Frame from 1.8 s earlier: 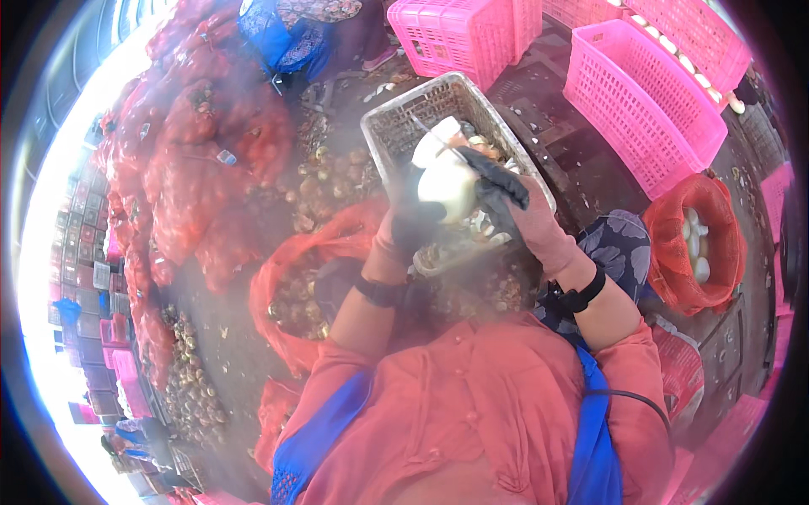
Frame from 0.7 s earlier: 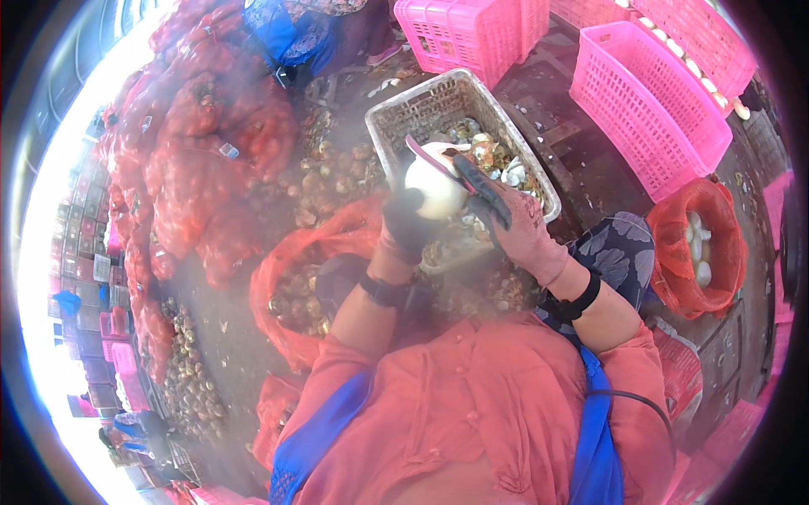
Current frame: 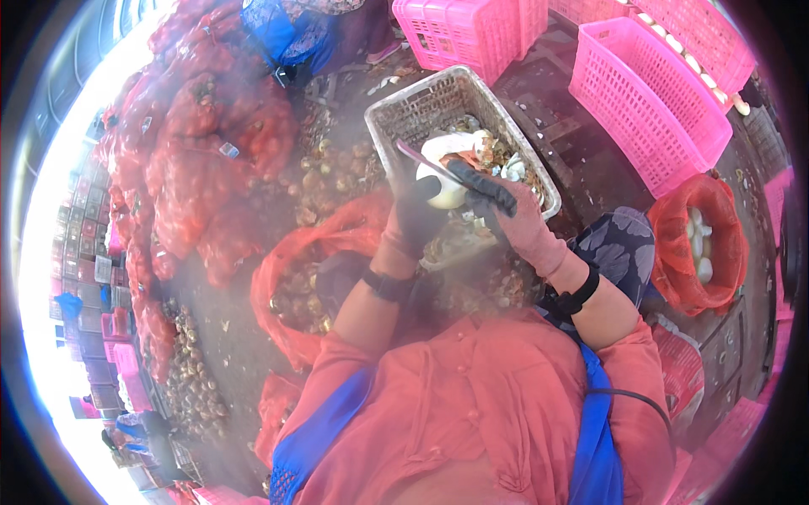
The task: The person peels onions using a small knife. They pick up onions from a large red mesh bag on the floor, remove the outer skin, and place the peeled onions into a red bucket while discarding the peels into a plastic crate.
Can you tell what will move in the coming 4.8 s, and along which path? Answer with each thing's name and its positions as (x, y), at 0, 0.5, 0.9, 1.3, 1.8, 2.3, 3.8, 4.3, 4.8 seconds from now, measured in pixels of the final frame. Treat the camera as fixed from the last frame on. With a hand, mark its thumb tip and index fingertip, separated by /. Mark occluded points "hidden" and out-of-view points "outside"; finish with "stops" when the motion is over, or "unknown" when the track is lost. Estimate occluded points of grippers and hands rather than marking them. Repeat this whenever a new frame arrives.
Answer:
small knife: (442, 170) (512, 131) (457, 176) (447, 161) (489, 139) (457, 149) (750, 252) (537, 125) (483, 171)
white onion: (442, 181) (424, 189) (432, 181) (443, 186) (445, 186) (408, 168) (710, 244) hidden hidden
left hand: (444, 187)/(450, 155) (386, 197)/(436, 144) (427, 180)/(439, 141) (435, 195)/(444, 145) (443, 196)/(444, 153) (408, 172)/(421, 143) (421, 146)/(412, 121) (284, 225)/(278, 213) (366, 292)/(352, 285)
right hand: (474, 203)/(465, 169) (523, 146)/(510, 139) (492, 200)/(466, 168) (479, 197)/(466, 163) (494, 165)/(490, 141) (479, 186)/(473, 152) (742, 231)/(744, 232) (543, 168)/(537, 149) (486, 188)/(482, 174)

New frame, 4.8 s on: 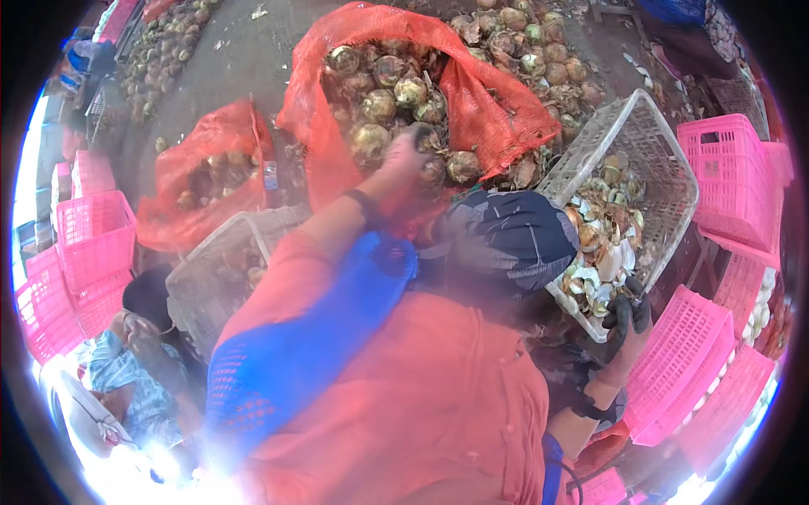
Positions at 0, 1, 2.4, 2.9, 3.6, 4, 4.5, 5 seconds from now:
small knife: (636, 288) (667, 290) (650, 492) (643, 313) (635, 287) (634, 278) (629, 285) (632, 293)
large onion: (423, 136) (670, 271) (665, 224) (651, 195) (642, 175) (638, 205) (628, 226) (618, 219)
left hand: (431, 155)/(428, 132) (656, 286)/(693, 237) (667, 198)/(678, 210) (639, 184)/(644, 173) (621, 204)/(633, 187) (645, 220)/(657, 187) (638, 233)/(646, 216) (619, 242)/(629, 213)
right hand: (623, 299)/(630, 281) (658, 312)/(641, 288) (561, 454)/(599, 433) (621, 351)/(642, 339) (615, 325)/(637, 311) (618, 314)/(639, 301) (618, 315)/(630, 309) (619, 323)/(619, 309)

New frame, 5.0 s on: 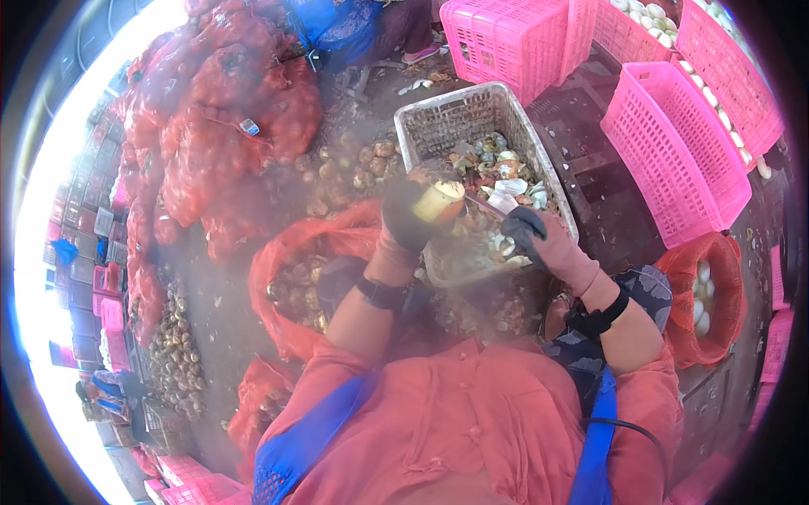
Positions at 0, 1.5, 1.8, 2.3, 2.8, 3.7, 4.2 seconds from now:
small knife: (489, 208) (527, 155) (537, 164) (479, 181) (491, 162) (471, 177) (477, 156)
large onion: (436, 196) (479, 215) (464, 197) (458, 171) (475, 183) (449, 161) (464, 171)
left hand: (454, 202)/(440, 181) (472, 219)/(480, 184) (461, 211)/(467, 167) (461, 193)/(453, 151) (467, 197)/(466, 159) (461, 182)/(459, 180) (472, 190)/(472, 180)
right hand: (508, 231)/(506, 225) (546, 181)/(534, 176) (540, 179)/(533, 185) (506, 217)/(510, 160) (515, 198)/(511, 164) (492, 215)/(498, 164) (493, 201)/(499, 156)

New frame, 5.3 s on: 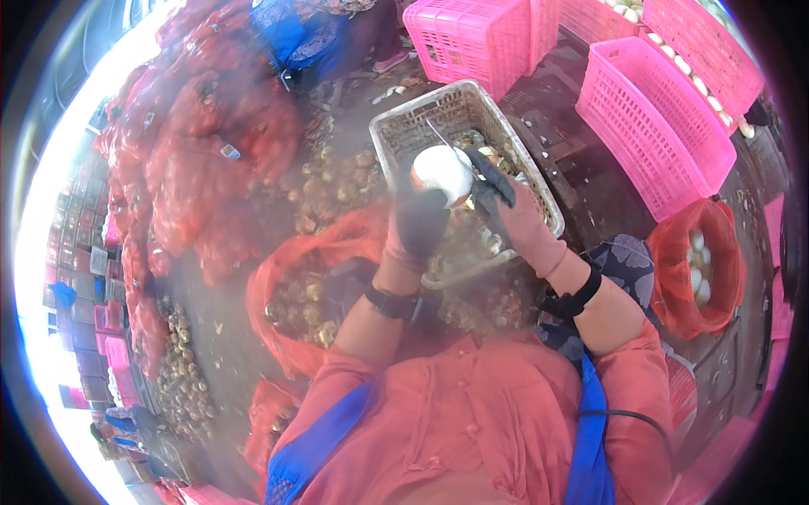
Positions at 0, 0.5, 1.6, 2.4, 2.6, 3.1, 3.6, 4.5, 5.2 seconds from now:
small knife: (455, 151) (482, 180) (441, 185) (455, 180) (447, 168) (490, 156) (452, 191) (467, 190) (464, 173)
large onion: (441, 175) (445, 190) (425, 173) (424, 186) (428, 191) (452, 182) (452, 186) (452, 191) (462, 193)
left hand: (443, 203)/(434, 160) (442, 218)/(433, 155) (447, 195)/(436, 159) (435, 203)/(433, 170) (444, 209)/(446, 175) (464, 211)/(453, 171) (451, 198)/(452, 172) (457, 214)/(453, 165) (468, 205)/(474, 178)
right hand: (482, 191)/(478, 149) (496, 176)/(475, 187) (473, 215)/(473, 191) (484, 208)/(479, 175) (483, 200)/(474, 169) (504, 185)/(486, 183) (496, 222)/(480, 174) (502, 213)/(495, 168) (498, 208)/(486, 170)

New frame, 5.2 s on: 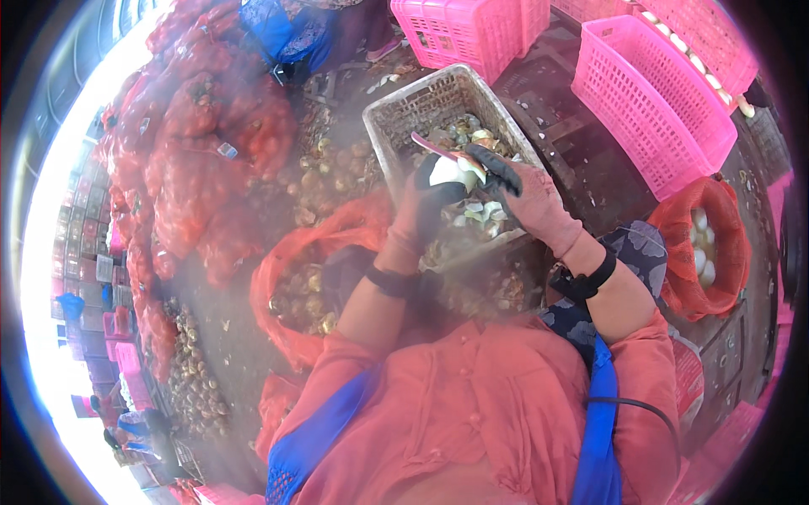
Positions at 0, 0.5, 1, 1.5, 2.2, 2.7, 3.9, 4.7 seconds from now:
small knife: (453, 157) (493, 133) (448, 187) (491, 138) (455, 145) (451, 160) (467, 132) (500, 125)
large onion: (453, 177) (445, 175) (452, 178) (453, 187) (454, 172) (445, 173) (440, 173) (434, 184)
left hand: (459, 188)/(464, 161) (449, 191)/(448, 149) (468, 207)/(451, 152) (461, 222)/(452, 149) (449, 187)/(451, 146) (458, 188)/(447, 153) (434, 181)/(441, 139) (416, 180)/(444, 144)
right hand: (489, 189)/(475, 152) (512, 155)/(501, 144) (488, 205)/(470, 165) (501, 159)/(491, 142) (490, 184)/(476, 145) (480, 188)/(469, 150) (487, 168)/(474, 141) (511, 137)/(499, 129)

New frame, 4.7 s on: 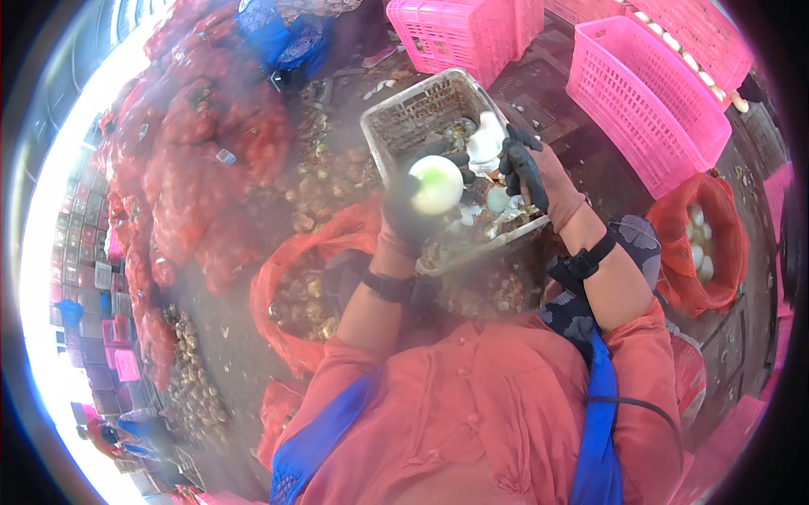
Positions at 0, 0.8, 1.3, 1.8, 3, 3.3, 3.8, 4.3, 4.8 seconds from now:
small knife: (499, 126) (485, 130) (493, 132) (476, 180) (456, 192) (477, 179) (483, 131) hidden hidden
large onion: (435, 184) (480, 168) (482, 172) (419, 158) (441, 174) (440, 175) (468, 169) (635, 209) (722, 246)
left hand: (417, 180)/(444, 145) (403, 159)/(439, 129) (490, 204)/(471, 142) (427, 178)/(408, 132) (447, 189)/(439, 147) (445, 188)/(442, 148) (489, 197)/(453, 150) (486, 164)/(425, 114) (400, 187)/(413, 196)
right hand: (510, 138)/(498, 131) (508, 147)/(470, 153) (514, 148)/(481, 159) (511, 207)/(503, 187) (494, 213)/(483, 184) (503, 197)/(497, 174) (499, 194)/(486, 178) (541, 145)/(531, 144) (715, 251)/(705, 243)

